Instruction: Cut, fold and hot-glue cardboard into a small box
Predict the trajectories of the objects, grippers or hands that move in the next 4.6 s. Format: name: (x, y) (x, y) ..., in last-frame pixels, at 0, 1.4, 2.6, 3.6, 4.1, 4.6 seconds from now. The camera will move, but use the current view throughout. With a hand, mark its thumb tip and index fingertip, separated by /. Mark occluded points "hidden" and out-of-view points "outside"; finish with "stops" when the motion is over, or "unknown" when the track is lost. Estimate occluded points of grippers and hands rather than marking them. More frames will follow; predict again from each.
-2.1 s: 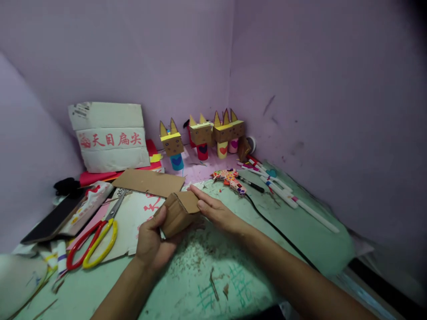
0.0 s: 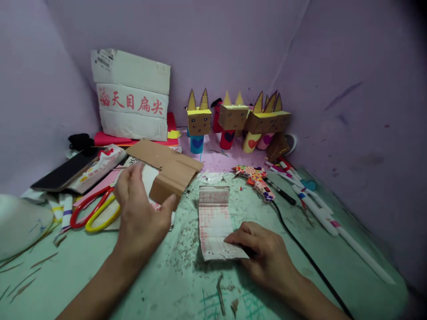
creased cardboard strip with red-printed inside: (217, 224) (217, 224) (217, 222) (214, 220) (214, 214) (212, 212)
left hand: (179, 198)/(162, 172) (213, 250)/(218, 258) (199, 241)/(206, 251) (197, 239)/(199, 250) (194, 245)/(200, 244) (201, 228)/(198, 237)
right hand: (243, 251)/(226, 245) (227, 241)/(219, 249) (239, 245)/(229, 239) (229, 223)/(237, 237) (205, 277)/(205, 232) (225, 244)/(211, 221)

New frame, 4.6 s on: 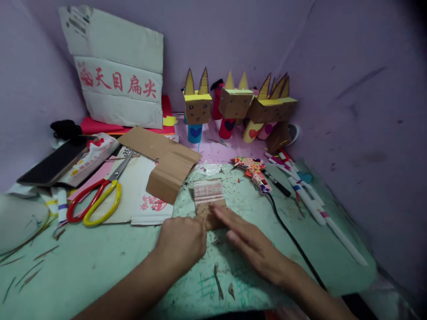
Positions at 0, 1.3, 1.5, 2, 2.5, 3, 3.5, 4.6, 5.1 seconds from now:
folded brown cardboard strip with plain white inside: (172, 172) (176, 165) (176, 164) (220, 204) (220, 201) (222, 199) (213, 205) (207, 191) (211, 192)
creased cardboard strip with red-printed inside: (210, 204) (215, 217) (214, 214) (222, 229) (224, 224) (228, 216) (220, 223) (206, 212) (212, 213)
left hand: (199, 219)/(196, 226) (179, 183)/(162, 158) (177, 180)/(161, 158) (205, 234)/(211, 192) (204, 225)/(212, 193) (208, 227)/(216, 196) (212, 233)/(219, 196) (201, 197)/(188, 169) unknown
right hand: (223, 235)/(209, 213) (241, 241)/(233, 241) (234, 242)/(231, 238) (231, 232)/(235, 231) (226, 220)/(224, 215) (224, 217)/(250, 188) (225, 218)/(225, 193) (218, 209)/(214, 192) (212, 212)/(217, 187)

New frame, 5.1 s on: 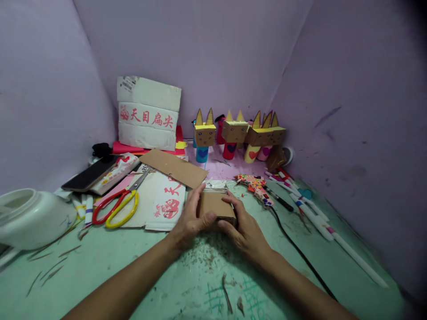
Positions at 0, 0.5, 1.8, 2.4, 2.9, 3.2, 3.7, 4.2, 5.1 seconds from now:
folded brown cardboard strip with plain white inside: (217, 204) (218, 205) (220, 215) (220, 213) (219, 213) (219, 206) (220, 202) (224, 198) (230, 186)
creased cardboard strip with red-printed inside: (219, 222) (222, 222) (225, 234) (224, 233) (223, 234) (220, 229) (222, 223) (223, 218) (229, 204)
right hand: (218, 220)/(222, 198) (212, 225)/(219, 189) (228, 218)/(219, 205) (228, 218)/(221, 201) (229, 222)/(221, 200) (228, 212)/(222, 193) (235, 198)/(221, 193) unknown

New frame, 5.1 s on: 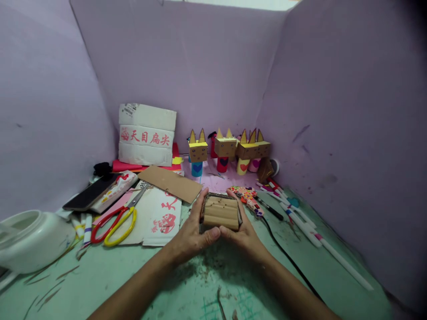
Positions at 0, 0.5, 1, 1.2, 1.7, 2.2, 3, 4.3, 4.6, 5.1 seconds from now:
folded brown cardboard strip with plain white inside: (221, 199) (220, 200) (220, 219) (213, 225) (195, 196) (219, 212) (190, 194) (189, 194) stops
creased cardboard strip with red-printed inside: (221, 215) (220, 213) (217, 204) (216, 207) (222, 214) (224, 227) (235, 217) (215, 228) (213, 236) (213, 232)
left hand: (220, 227)/(206, 189) (210, 211)/(208, 192) (212, 219)/(205, 195) (201, 207)/(203, 196) (183, 201)/(187, 194) (204, 222)/(207, 205) (170, 199)/(183, 191) (176, 199)/(191, 196) (180, 201)/(196, 198) (178, 202)/(194, 196)
right hand: (220, 227)/(228, 190) (226, 220)/(224, 196) (223, 227)/(224, 203) (220, 253)/(223, 199) (237, 208)/(238, 198) (258, 217)/(234, 193) (263, 210)/(253, 196) (235, 226)/(230, 242) (230, 234)/(228, 250) (221, 232)/(216, 213)

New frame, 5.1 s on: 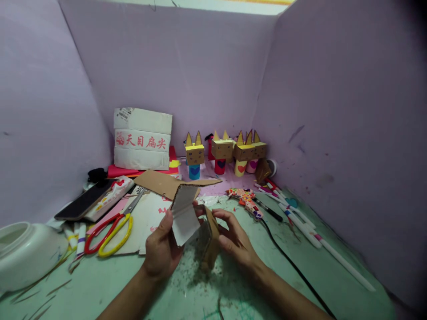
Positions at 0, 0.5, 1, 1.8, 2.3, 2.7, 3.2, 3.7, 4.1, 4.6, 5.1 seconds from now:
folded brown cardboard strip with plain white inside: (186, 203) (209, 198) (211, 214) (210, 218) (204, 234) (204, 239) (203, 243) (210, 242) (214, 241) (213, 236) (213, 235)
creased cardboard strip with red-printed inside: (211, 237) (218, 235) (214, 235) (218, 246) (217, 223) (213, 254) (210, 260) (213, 260) (214, 263) stops
left hand: (174, 208)/(191, 201) (197, 220)/(194, 202) (209, 227)/(200, 209) (209, 230)/(196, 209) (193, 214)/(199, 210) (199, 226)/(203, 222) (199, 223)/(197, 218) (199, 223)/(204, 224) (205, 234)/(208, 225) (203, 231)/(210, 227) (205, 233)/(212, 228)
right hand: (219, 238)/(214, 218) (229, 219)/(215, 213) (217, 233)/(214, 217) (233, 241)/(223, 223) (223, 240)/(221, 218) (219, 235)/(215, 221) (214, 240)/(205, 223) (219, 243)/(226, 206) (214, 252)/(220, 214) (216, 243)/(218, 224) (217, 242)/(221, 225)

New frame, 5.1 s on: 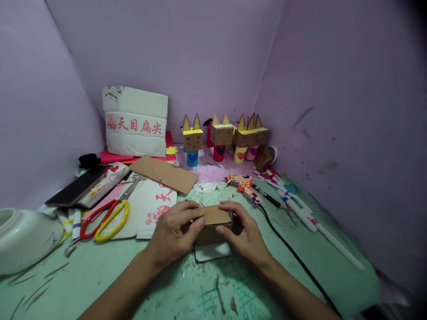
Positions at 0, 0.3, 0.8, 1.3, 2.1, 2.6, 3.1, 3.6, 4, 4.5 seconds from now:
folded brown cardboard strip with plain white inside: (211, 220) (213, 219) (213, 219) (210, 222) (203, 220) (213, 208) (211, 209) (210, 210) (209, 211) (203, 205)
creased cardboard strip with red-printed inside: (213, 248) (212, 249) (212, 249) (212, 248) (212, 250) (215, 246) (213, 246) (209, 244) (214, 231) (207, 221)
left hand: (203, 219)/(210, 213) (205, 220)/(212, 212) (200, 217)/(208, 212) (202, 217)/(207, 210) (197, 202)/(195, 207) (204, 215)/(193, 189) (207, 218)/(193, 190) (202, 215)/(198, 196) (204, 219)/(196, 194) (192, 204)/(192, 194)
right hand: (215, 227)/(219, 210) (215, 225)/(219, 209) (215, 226)/(219, 209) (214, 220)/(216, 207) (225, 238)/(213, 191) (230, 214)/(219, 190) (220, 213)/(219, 193) (232, 248)/(223, 211) (214, 243)/(216, 208) (207, 220)/(206, 203)

